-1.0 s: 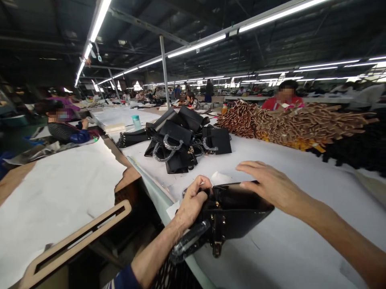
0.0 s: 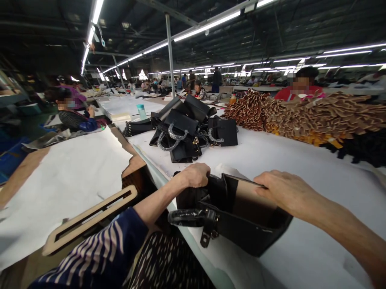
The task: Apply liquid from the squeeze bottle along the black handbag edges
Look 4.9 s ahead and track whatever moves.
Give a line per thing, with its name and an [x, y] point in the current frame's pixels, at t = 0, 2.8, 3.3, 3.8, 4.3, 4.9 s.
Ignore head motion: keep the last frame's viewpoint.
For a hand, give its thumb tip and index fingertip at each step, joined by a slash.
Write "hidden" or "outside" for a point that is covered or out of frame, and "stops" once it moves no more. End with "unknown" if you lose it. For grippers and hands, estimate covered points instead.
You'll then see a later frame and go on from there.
black handbag with wrapped handles: [232, 213] [242, 211] [241, 227] [233, 229] [228, 230] [227, 228]
amber squeeze bottle with green nozzle: hidden hidden outside outside [355, 198] [354, 196]
left hand: [202, 183]/[208, 180] [242, 168]/[233, 172] [257, 185]/[249, 185] [257, 191]/[246, 190] [255, 192]/[244, 191] [252, 192]/[241, 191]

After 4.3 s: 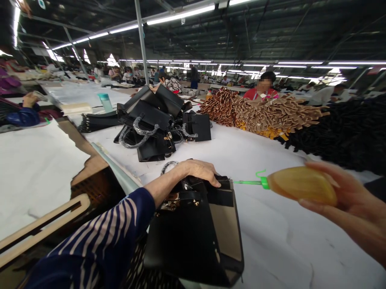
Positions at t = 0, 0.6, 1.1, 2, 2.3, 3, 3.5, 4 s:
amber squeeze bottle with green nozzle: [299, 185] [298, 184] [288, 180] [283, 187] [285, 194] [282, 187] [284, 193] [285, 197]
right hand: [299, 197]/[306, 164] [297, 192]/[303, 164] [288, 193]/[291, 162] [285, 199]/[286, 170] [286, 206]/[286, 178] [282, 201]/[286, 174] [283, 203]/[286, 177] [285, 209]/[287, 181]

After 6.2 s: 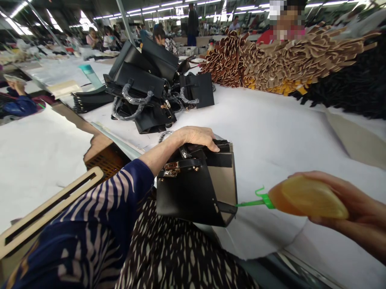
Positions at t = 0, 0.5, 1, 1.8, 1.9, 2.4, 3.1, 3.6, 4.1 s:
black handbag with wrapped handles: [197, 182] [199, 177] [210, 151] [211, 154] [211, 154] [201, 156] [197, 168] [197, 178] [195, 180]
amber squeeze bottle with green nozzle: [305, 198] [304, 191] [284, 172] [271, 167] [270, 168] [270, 171] [268, 179] [267, 182] [265, 183]
right hand: [308, 212]/[303, 180] [307, 204]/[301, 170] [290, 176]/[286, 159] [273, 171]/[279, 155] [271, 171]/[277, 156] [271, 177]/[276, 158] [269, 187]/[274, 165] [269, 189]/[271, 167] [267, 190]/[269, 169]

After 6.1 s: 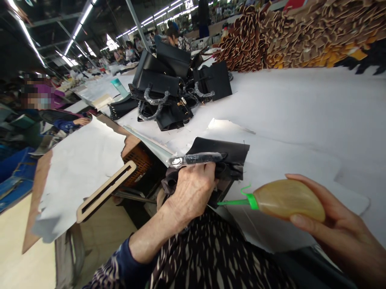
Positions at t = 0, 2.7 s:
amber squeeze bottle with green nozzle: [286, 201] [306, 198]
left hand: [211, 174]/[210, 173] [219, 166]/[219, 166]
right hand: [289, 214]/[289, 179] [301, 210]/[321, 184]

